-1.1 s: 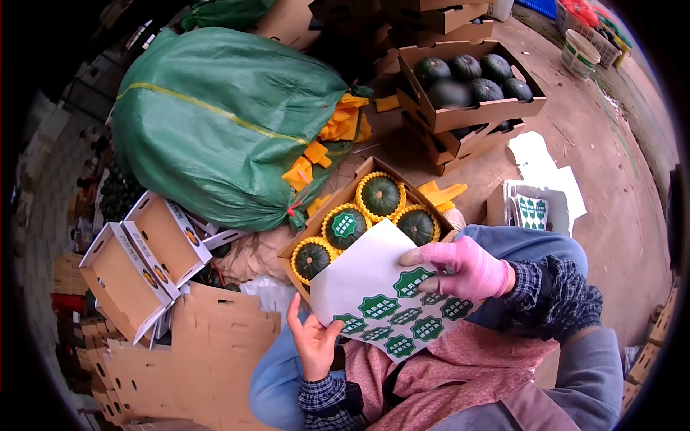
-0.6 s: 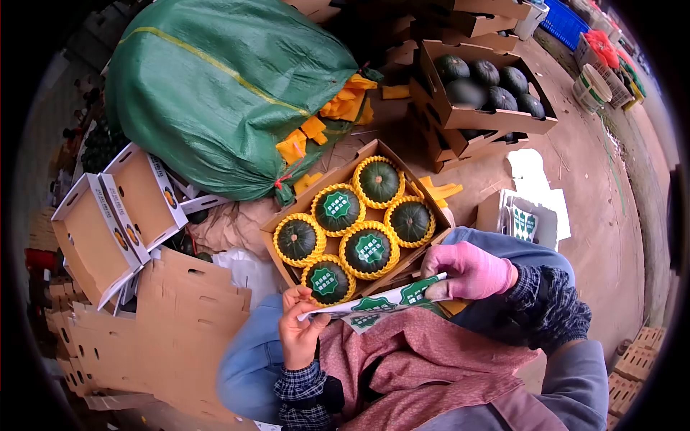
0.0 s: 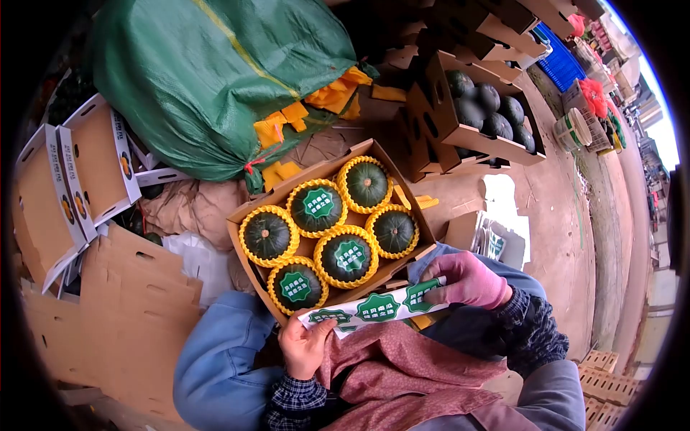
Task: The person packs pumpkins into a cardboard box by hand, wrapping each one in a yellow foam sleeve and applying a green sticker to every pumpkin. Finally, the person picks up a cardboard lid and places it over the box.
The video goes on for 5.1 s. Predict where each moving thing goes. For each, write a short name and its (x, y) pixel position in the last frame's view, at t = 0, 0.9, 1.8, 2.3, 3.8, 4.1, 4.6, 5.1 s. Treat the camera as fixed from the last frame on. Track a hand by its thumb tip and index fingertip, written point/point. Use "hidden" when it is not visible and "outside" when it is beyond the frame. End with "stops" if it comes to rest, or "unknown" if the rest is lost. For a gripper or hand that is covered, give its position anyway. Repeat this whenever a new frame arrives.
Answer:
white sheet of green stickers: (373, 308) (384, 328) (368, 310) (303, 301) (295, 299) (303, 288) (313, 298) (351, 313)
green sticker: (423, 295) (397, 231) (396, 235) (397, 229) stops
green sticker: (377, 308) (386, 316) (375, 310) (326, 291) (264, 231) stops
green sticker: (328, 318) (344, 315) (329, 313) (292, 308) (266, 301) (308, 249) (366, 179) hidden
left hand: (334, 320)/(322, 310) (330, 303)/(331, 308) (314, 303)/(315, 308) (275, 302)/(282, 304) (270, 316)/(261, 299) (251, 310)/(245, 298) (253, 288)/(265, 299) (293, 284)/(302, 285)
right hand: (426, 296)/(419, 283) (406, 225)/(401, 198) (390, 238)/(386, 223) (331, 285)/(316, 268) (276, 301)/(268, 287) (281, 311)/(265, 306) (371, 176)/(374, 152) (362, 198)/(359, 179)

